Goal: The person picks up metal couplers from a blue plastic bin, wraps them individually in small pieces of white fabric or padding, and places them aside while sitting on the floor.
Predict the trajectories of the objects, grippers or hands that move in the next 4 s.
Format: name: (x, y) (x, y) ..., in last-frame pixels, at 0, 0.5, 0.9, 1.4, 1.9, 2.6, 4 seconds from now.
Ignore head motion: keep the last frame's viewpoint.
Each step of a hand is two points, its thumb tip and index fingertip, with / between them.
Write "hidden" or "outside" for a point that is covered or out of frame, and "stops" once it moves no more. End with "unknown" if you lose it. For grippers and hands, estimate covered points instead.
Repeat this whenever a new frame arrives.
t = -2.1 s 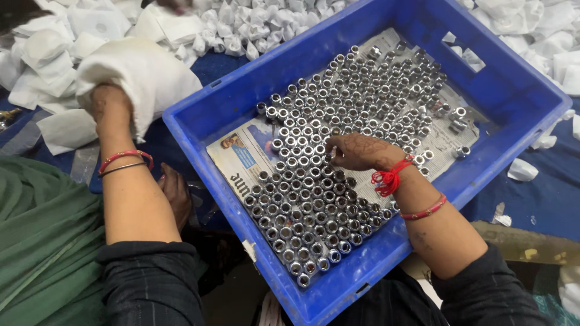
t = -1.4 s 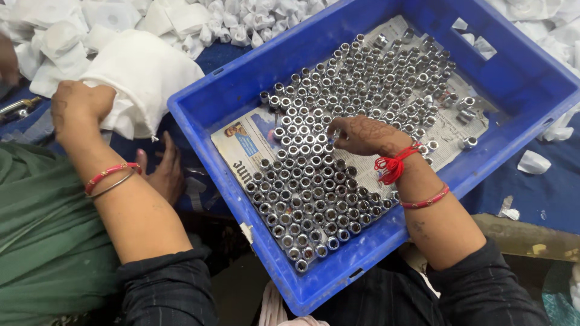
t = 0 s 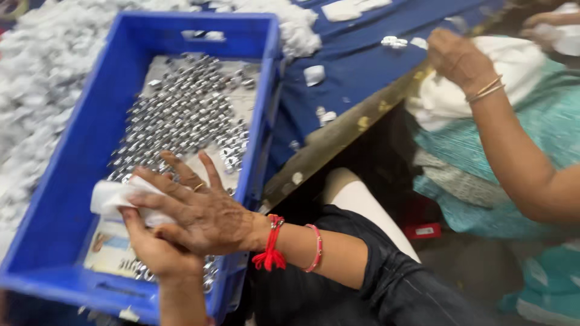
bunch of white pouches: (130, 201) (168, 174) (156, 175) (103, 205) (107, 192) (133, 199) (98, 206)
small white pouch: hidden hidden hidden (142, 146) (141, 174) (119, 156) (51, 186)
left hand: (126, 206)/(147, 175) (149, 167)/(146, 152) (155, 165)/(145, 166) (76, 194)/(71, 209) (128, 178)/(108, 168) (126, 166)/(131, 174) (46, 190)/(54, 184)
right hand: (162, 224)/(143, 196) (172, 181)/(157, 167) (142, 148)/(144, 143) (156, 116)/(160, 112) (140, 158)/(133, 150) (142, 155)/(147, 155) (175, 156)/(173, 158)

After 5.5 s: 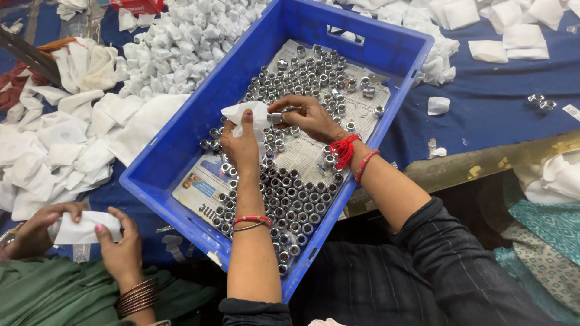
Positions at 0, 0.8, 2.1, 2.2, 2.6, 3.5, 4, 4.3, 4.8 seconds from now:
bunch of white pouches: (254, 138) (282, 139) (284, 140) (283, 137) (280, 132) (295, 133) (282, 128) (252, 124) (247, 116)
small white pouch: (245, 114) (270, 114) (278, 116) (275, 112) (264, 113) (281, 112) (297, 96) (282, 132) hidden
left hand: (249, 112)/(245, 115) (289, 122)/(282, 119) (271, 108)/(275, 105) (268, 106)/(275, 105) (266, 104)/(266, 102) (282, 108)/(280, 105) (271, 106)/(270, 101) (233, 100)/(235, 97) (229, 96)/(227, 95)
right hand: (284, 116)/(271, 109) (286, 108)/(291, 97) (287, 120)/(279, 118) (285, 117)/(278, 112) (284, 119)/(274, 110) (281, 110)/(287, 98) (298, 100)/(291, 85) (286, 134)/(275, 131) (246, 63)/(239, 52)

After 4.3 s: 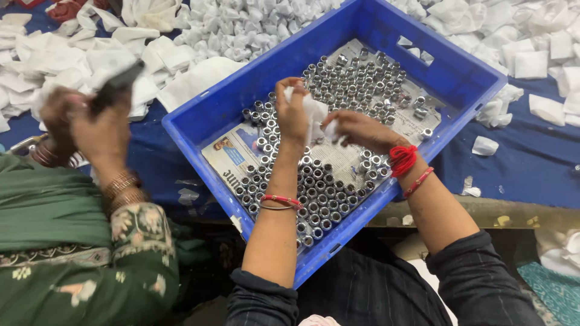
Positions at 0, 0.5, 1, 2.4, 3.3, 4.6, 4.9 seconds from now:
bunch of white pouches: (310, 113) (309, 104) (311, 107) (316, 106) (333, 95) (285, 101) (280, 104)
left hand: (301, 85)/(303, 83) (299, 80)/(297, 78) (305, 82)/(298, 84) (315, 84)/(308, 84) (334, 77)/(326, 75) (264, 83)/(261, 89) (264, 86)/(258, 93)
right hand: (338, 134)/(327, 128) (331, 53)/(326, 41) (312, 128)/(307, 114) (310, 133)/(302, 118) (313, 129)/(309, 117) (306, 116)/(309, 104) (303, 114)/(304, 109)

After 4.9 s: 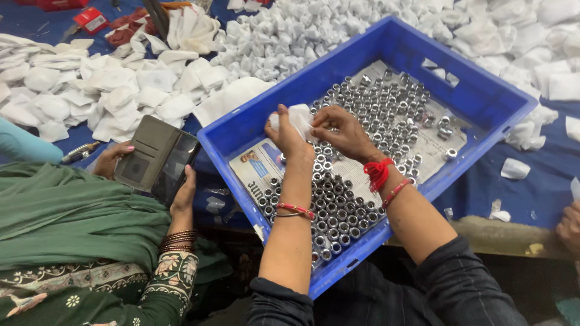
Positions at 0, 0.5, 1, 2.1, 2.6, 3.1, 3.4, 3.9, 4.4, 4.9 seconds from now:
bunch of white pouches: (294, 122) (263, 128) (319, 130) (306, 125) (308, 124) (314, 134) (314, 136) (316, 136) (325, 136) (338, 143)
small white pouch: hidden (310, 118) (336, 101) (301, 97) (297, 97) (308, 107) (305, 112) (307, 111) (321, 108) (348, 112)
chrome metal coupler: hidden hidden hidden hidden (362, 148) (348, 113) (346, 112) (338, 112) hidden hidden
left hand: (280, 106)/(275, 112) (249, 113)/(252, 115) (332, 113)/(327, 110) (294, 101)/(288, 100) (291, 99)/(292, 97) (300, 107)/(297, 103) (298, 109)/(296, 106) (301, 109)/(298, 106) (321, 108)/(310, 103) (339, 114)/(328, 103)
right hand: (313, 132)/(315, 127) (338, 112)/(333, 108) (348, 101)/(342, 102) (359, 109)/(358, 110) (363, 148)/(363, 143) (354, 116)/(357, 112) (349, 113)/(350, 104) (340, 121)/(337, 107) (342, 110)/(346, 106) (350, 110)/(356, 103)

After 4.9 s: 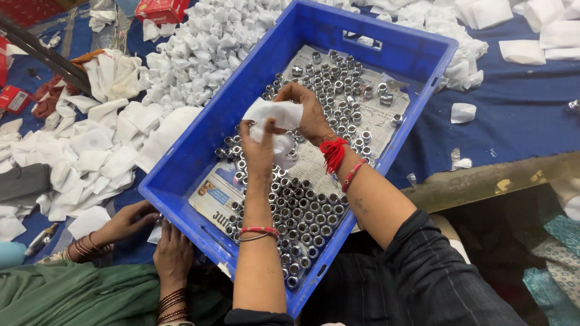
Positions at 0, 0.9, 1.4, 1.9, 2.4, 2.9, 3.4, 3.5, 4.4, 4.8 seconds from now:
bunch of white pouches: (277, 148) (266, 149) (259, 148) (265, 146) (265, 153) (229, 137) (234, 138) (233, 141) (250, 138) (255, 140)
small white pouch: (275, 114) (251, 127) (244, 129) (247, 122) (248, 129) (279, 125) hidden hidden hidden hidden
left hand: (265, 120)/(255, 111) (243, 120)/(254, 116) (244, 119)/(249, 117) (240, 117)/(253, 116) (252, 120)/(257, 120) (227, 117)/(220, 114) (215, 119)/(214, 119) (208, 124)/(209, 122) (233, 133)/(240, 127) (254, 122)/(248, 122)
right hand: (275, 112)/(280, 103) (264, 132)/(255, 126) (261, 137)/(251, 126) (260, 122)/(254, 116) (256, 127)/(250, 109) (277, 133)/(268, 130) (239, 80)/(236, 62) (238, 120)/(233, 113) (243, 124)/(246, 118) (276, 84)/(277, 74)

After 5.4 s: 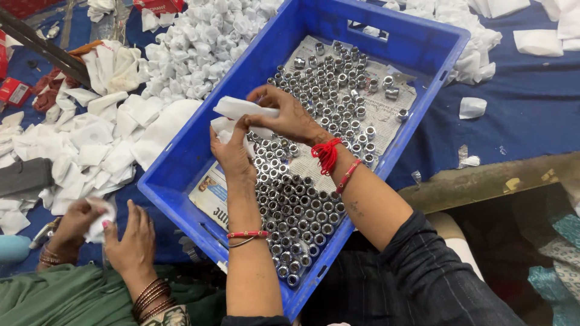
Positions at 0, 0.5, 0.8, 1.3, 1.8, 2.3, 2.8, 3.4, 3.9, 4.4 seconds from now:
bunch of white pouches: (227, 131) (221, 131) (227, 129) (239, 125) (225, 132) (222, 138) (226, 141) (212, 147) (214, 145) (238, 134)
small white pouch: (245, 110) (245, 108) (252, 114) (270, 86) (250, 107) (232, 110) (238, 116) (222, 124) (223, 120) (248, 108)
chrome metal coupler: hidden hidden hidden hidden hidden hidden (284, 130) (257, 112) (247, 123) hidden
left hand: (246, 119)/(225, 111) (243, 116)/(225, 118) (249, 118)/(231, 121) (262, 114)/(242, 117) (240, 112)/(218, 109) (219, 117)/(214, 121) (229, 120)/(214, 122) (213, 124)/(195, 134) (216, 122)/(196, 130) (249, 115)/(231, 116)
right hand: (252, 110)/(254, 100) (259, 98)/(256, 87) (258, 102)/(256, 87) (293, 90)/(284, 78) (265, 108)/(267, 96) (289, 143)/(282, 139) (280, 134)/(283, 130) (259, 103)/(254, 98) (253, 124)/(249, 116) (255, 111)/(265, 87)

